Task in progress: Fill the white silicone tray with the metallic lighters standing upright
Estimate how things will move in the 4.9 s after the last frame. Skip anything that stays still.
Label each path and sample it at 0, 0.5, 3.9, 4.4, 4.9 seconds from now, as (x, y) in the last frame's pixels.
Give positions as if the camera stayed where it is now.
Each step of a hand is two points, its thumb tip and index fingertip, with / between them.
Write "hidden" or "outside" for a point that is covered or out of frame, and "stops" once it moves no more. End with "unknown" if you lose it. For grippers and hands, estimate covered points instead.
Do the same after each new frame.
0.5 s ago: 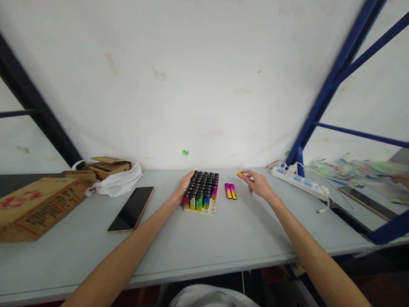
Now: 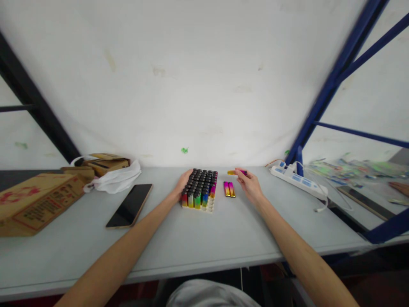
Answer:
pink and gold metallic lighter: (237, 172) (236, 183) (213, 193) stops
pink and gold metallic lighter: (232, 189) (232, 189) (232, 189) (233, 188) (237, 178)
right hand: (237, 171)/(236, 170) (238, 170)/(232, 178) (213, 194)/(218, 198) (232, 187)/(232, 182) (234, 176)/(234, 173)

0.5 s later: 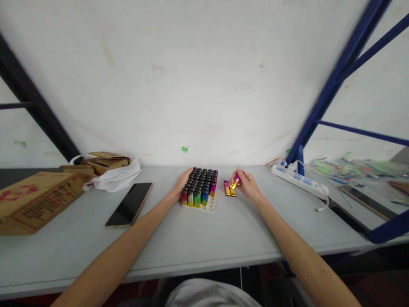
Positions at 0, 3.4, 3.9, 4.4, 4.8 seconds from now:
pink and gold metallic lighter: (236, 182) (213, 192) stops
pink and gold metallic lighter: (233, 190) (233, 190) (233, 187) (237, 177) (237, 180)
right hand: (238, 169)/(232, 177) (213, 193)/(218, 197) (232, 186)/(232, 182) (234, 174)/(234, 172) (227, 176)/(232, 188)

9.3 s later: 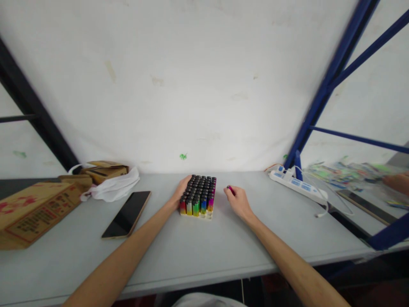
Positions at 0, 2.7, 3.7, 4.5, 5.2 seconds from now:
white silicone tray: (197, 216) (213, 211) stops
bunch of rainbow metallic lighters: (203, 182) (212, 180) stops
bunch of rainbow metallic lighters: (197, 202) (213, 199) stops
left hand: (193, 176)/(194, 180) (195, 175)/(197, 176) (121, 230)/(94, 239) (135, 201)/(121, 218) (199, 179)/(202, 176)
right hand: (224, 187)/(230, 198) (227, 172)/(217, 171) (243, 173)/(238, 175) (239, 171)/(236, 172) (199, 177)/(205, 182)

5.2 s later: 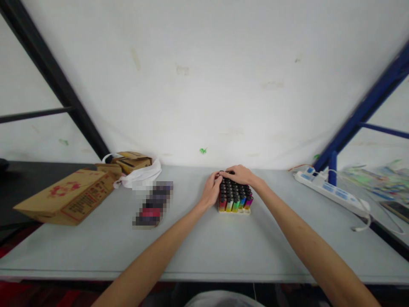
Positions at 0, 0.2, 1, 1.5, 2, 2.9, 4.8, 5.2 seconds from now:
white silicone tray: (235, 211) (235, 211) (235, 211) (235, 211) (234, 211) (224, 202) (211, 192) (211, 192)
bunch of rainbow metallic lighters: (233, 180) (233, 181) (234, 180) (234, 180) (257, 185) (263, 188) (264, 195) (267, 194)
bunch of rainbow metallic lighters: (235, 199) (235, 199) (235, 199) (235, 199) (236, 199) (225, 191) (210, 181) (210, 181)
left hand: (219, 176)/(221, 173) (222, 178)/(223, 174) (222, 181)/(222, 175) (221, 180)/(221, 177) (223, 180)/(227, 182) (223, 200)/(221, 182) unknown
right hand: (219, 174)/(224, 178) (218, 174)/(225, 177) (216, 174)/(222, 176) (218, 173)/(224, 176) (243, 172)/(247, 178) (250, 189)/(250, 174) (253, 177)/(252, 178) (260, 176)/(258, 182)

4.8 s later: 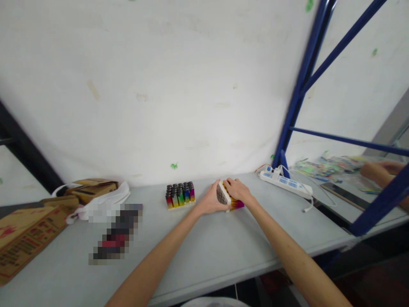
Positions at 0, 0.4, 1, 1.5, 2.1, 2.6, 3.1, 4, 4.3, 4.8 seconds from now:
white silicone tray: (224, 195) (224, 196) (221, 196) (221, 197) (222, 197) (222, 197) (220, 200) (213, 200) (208, 193) (209, 184)
bunch of rainbow metallic lighters: (235, 198) (236, 197) (233, 197) (234, 198) (236, 200) (245, 198) (246, 199) (248, 201) (251, 200) (244, 205)
right hand: (224, 183)/(225, 185) (229, 181)/(230, 187) (239, 181)/(239, 187) (238, 184)/(240, 187) (223, 182)/(223, 185) (223, 189)/(220, 190) (226, 189)/(226, 191) (224, 196)/(222, 195) (212, 202)/(213, 198) (224, 188)/(223, 187)

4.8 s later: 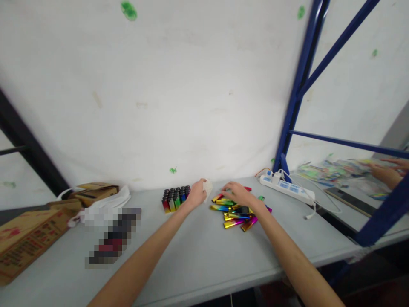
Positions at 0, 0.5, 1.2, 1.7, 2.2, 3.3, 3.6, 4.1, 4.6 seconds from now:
white silicone tray: (177, 210) (177, 210) (178, 211) (186, 211) (195, 209) (202, 208) stops
white silicone tray: (207, 189) (217, 186) (214, 185) stops
bunch of rainbow metallic lighters: (176, 199) (176, 199) (176, 199) (192, 202) (202, 205) (215, 208) stops
left hand: (203, 192)/(207, 181) (210, 182)/(214, 181) (159, 203)/(158, 195) (197, 215)/(182, 190) (207, 218)/(196, 185) (213, 219)/(209, 195) (213, 222)/(206, 195) stops
right hand: (222, 193)/(221, 192) (225, 193)/(225, 193) (168, 204)/(169, 185) (180, 189)/(193, 191) (196, 192)/(199, 189) (230, 187)/(230, 194) (232, 188)/(233, 194) (223, 187)/(224, 185) (224, 193)/(221, 193)

